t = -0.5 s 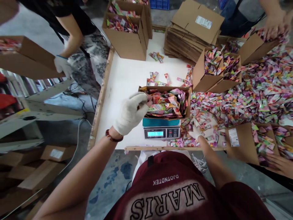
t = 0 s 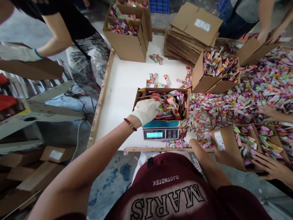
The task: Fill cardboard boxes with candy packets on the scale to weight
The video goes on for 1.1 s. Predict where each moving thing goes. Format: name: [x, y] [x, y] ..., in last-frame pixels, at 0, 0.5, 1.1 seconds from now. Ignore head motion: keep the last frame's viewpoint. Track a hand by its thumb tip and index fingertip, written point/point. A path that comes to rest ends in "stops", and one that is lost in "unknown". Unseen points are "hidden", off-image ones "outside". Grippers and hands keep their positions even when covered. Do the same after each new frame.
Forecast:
small bunch of candy packets: [158, 107] [201, 102] hidden
left hand: [156, 110]/[157, 107] [185, 103]/[187, 89] [150, 90]/[152, 86]

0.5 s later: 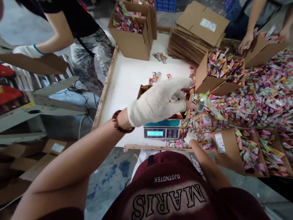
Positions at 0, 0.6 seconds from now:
left hand: [188, 104]/[191, 90] [154, 89]/[155, 85]
right hand: [186, 141]/[190, 137] [185, 134]/[189, 131]

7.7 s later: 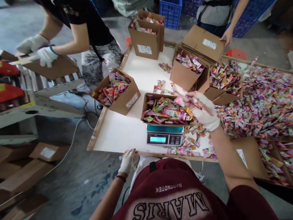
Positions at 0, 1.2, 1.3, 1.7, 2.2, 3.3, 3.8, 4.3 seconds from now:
open cardboard box of candy: [167, 110] [167, 110] [167, 110] [167, 110] [167, 110] [167, 110] [166, 114] [98, 123]
open cardboard box of candy: [259, 160] [259, 160] [259, 160] [259, 160] [259, 160] [259, 160] [234, 142] [207, 122]
left hand: [136, 150]/[136, 150] [137, 139]/[136, 139] [138, 139]/[137, 140] [139, 144]/[138, 144] [139, 150]/[139, 150] [126, 122]/[125, 120] [145, 115]/[143, 115] [81, 127]/[79, 133]
right hand: [187, 105]/[185, 96] [201, 131]/[201, 131] [201, 131]/[201, 131] [199, 112]/[197, 113] [194, 126]/[194, 123] [215, 118]/[216, 115] unknown

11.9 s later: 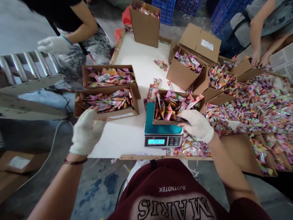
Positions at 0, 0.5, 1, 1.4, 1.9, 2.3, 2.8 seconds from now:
handful of pink and green candy packets: hidden hidden hidden [229, 93] [176, 101] hidden hidden
handful of pink and orange candy packets: hidden hidden hidden hidden hidden [242, 107] [219, 109]
left hand: [104, 119]/[99, 109] [124, 137]/[120, 132] [136, 130]/[132, 125] [141, 129]/[138, 123] [130, 138]/[127, 132] [135, 129]/[134, 123] [154, 108]/[152, 100]

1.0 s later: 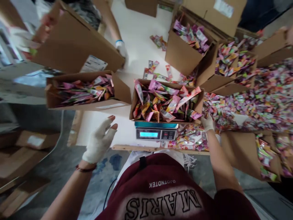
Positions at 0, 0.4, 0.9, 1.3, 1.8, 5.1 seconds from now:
open cardboard box of candy: [167, 103] [167, 103] [167, 103] [167, 103] [167, 103] [72, 142]
open cardboard box of candy: [250, 156] [250, 156] [250, 156] [250, 156] [250, 156] [239, 156]
handful of pink and green candy packets: hidden [243, 89] [165, 95] hidden hidden hidden
handful of pink and orange candy packets: hidden hidden hidden [260, 112] [223, 113] hidden
left hand: [118, 126]/[116, 119] [123, 126]/[123, 117] [111, 135]/[111, 126] [114, 127]/[116, 117] [124, 107]/[126, 93] [22, 145]/[34, 146]

